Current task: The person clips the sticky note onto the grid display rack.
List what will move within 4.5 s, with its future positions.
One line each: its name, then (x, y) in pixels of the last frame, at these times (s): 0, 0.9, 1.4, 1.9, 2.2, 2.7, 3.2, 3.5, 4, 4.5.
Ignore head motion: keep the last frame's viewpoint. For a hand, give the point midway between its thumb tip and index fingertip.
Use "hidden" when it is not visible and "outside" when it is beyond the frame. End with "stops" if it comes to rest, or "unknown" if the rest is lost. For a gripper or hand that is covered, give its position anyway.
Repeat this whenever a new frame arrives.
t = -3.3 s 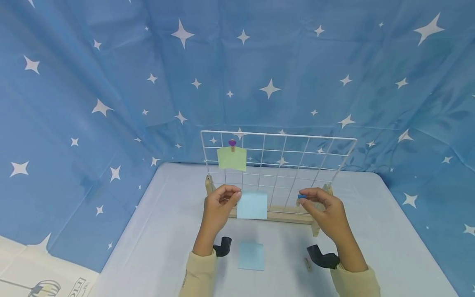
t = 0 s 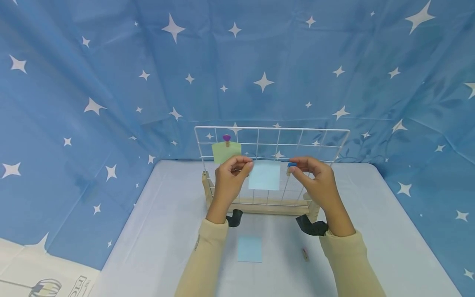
light blue sticky note: (264, 176) (265, 169) (265, 166) (265, 161) (265, 160) (265, 158) stops
wooden clip with blue heart: (290, 167) (284, 163) (282, 158) (280, 151) (279, 148) (276, 143) (272, 140) (269, 140) stops
left hand: (256, 163) (256, 157) (256, 153) (257, 149) (256, 148) (256, 146) (256, 144) (256, 144) (257, 144) (254, 148)
right hand: (295, 166) (289, 162) (286, 156) (286, 150) (285, 147) (282, 141) (277, 138) (273, 138) (276, 137) (281, 145)

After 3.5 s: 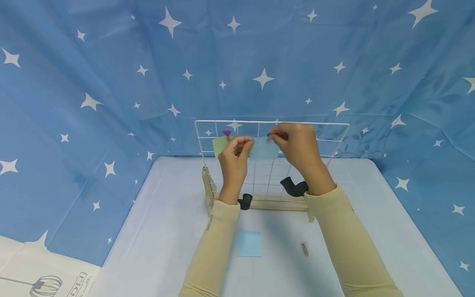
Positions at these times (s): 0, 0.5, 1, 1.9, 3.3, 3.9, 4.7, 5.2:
left hand: (256, 141) (257, 141) (254, 145) (251, 168) (249, 207) (247, 216) (245, 224) (245, 228)
right hand: (273, 135) (277, 134) (282, 142) (289, 170) (298, 206) (300, 217) (305, 231) (306, 239)

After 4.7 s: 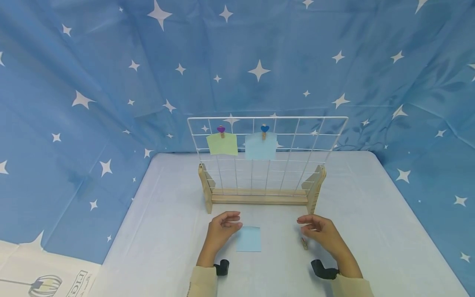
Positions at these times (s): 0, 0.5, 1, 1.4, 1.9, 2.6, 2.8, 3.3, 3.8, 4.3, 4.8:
light blue sticky note: (249, 239) (249, 239) (249, 239) (251, 238) (248, 228) (252, 223) (253, 222) (257, 220) (261, 218) (264, 214) (268, 209)
wooden clip with pink heart: (304, 243) (304, 243) (304, 242) (304, 239) (307, 231) (312, 223) (312, 221) (312, 218) (316, 213) (318, 207) (320, 202)
left hand: (244, 220) (243, 224) (243, 230) (243, 230) (240, 220) (244, 215) (245, 214) (248, 211) (251, 209) (254, 204) (258, 199)
right hand: (304, 227) (305, 234) (305, 240) (305, 237) (311, 230) (315, 221) (315, 219) (315, 217) (319, 211) (321, 204) (324, 200)

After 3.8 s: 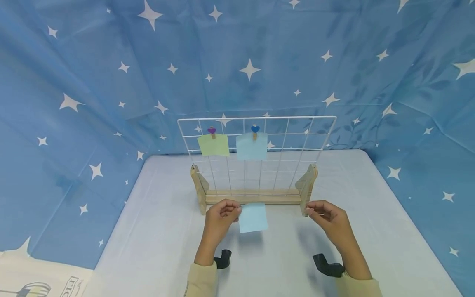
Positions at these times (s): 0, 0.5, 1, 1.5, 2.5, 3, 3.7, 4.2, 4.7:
light blue sticky note: (253, 218) (255, 214) (259, 208) (261, 204) (263, 193) (267, 189) (271, 186) (274, 182) (279, 178)
wooden clip with pink heart: (307, 211) (309, 206) (311, 200) (310, 195) (311, 186) (312, 181) (313, 176) (315, 173) (315, 168)
left hand: (244, 209) (247, 205) (250, 199) (251, 194) (255, 182) (258, 177) (263, 175) (266, 169) (272, 166)
right hand: (311, 209) (313, 203) (315, 198) (315, 193) (316, 185) (318, 180) (319, 175) (320, 173) (321, 168)

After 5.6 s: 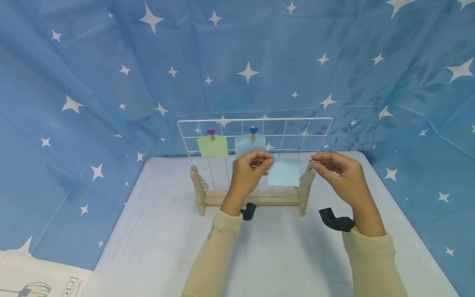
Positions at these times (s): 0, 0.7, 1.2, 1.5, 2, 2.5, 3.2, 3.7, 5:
light blue sticky note: (284, 172) (287, 167) (290, 165) (291, 162) (293, 158) (292, 155) (292, 151) (292, 149) (290, 145)
wooden clip with pink heart: (311, 163) (308, 162) (311, 159) (311, 157) (311, 150) (310, 144) (307, 136) (304, 132) (295, 132)
left hand: (277, 160) (281, 156) (284, 153) (284, 150) (286, 146) (284, 143) (285, 139) (285, 137) (281, 144)
right hand: (317, 163) (314, 160) (318, 157) (318, 155) (318, 148) (317, 141) (316, 133) (313, 129) (304, 131)

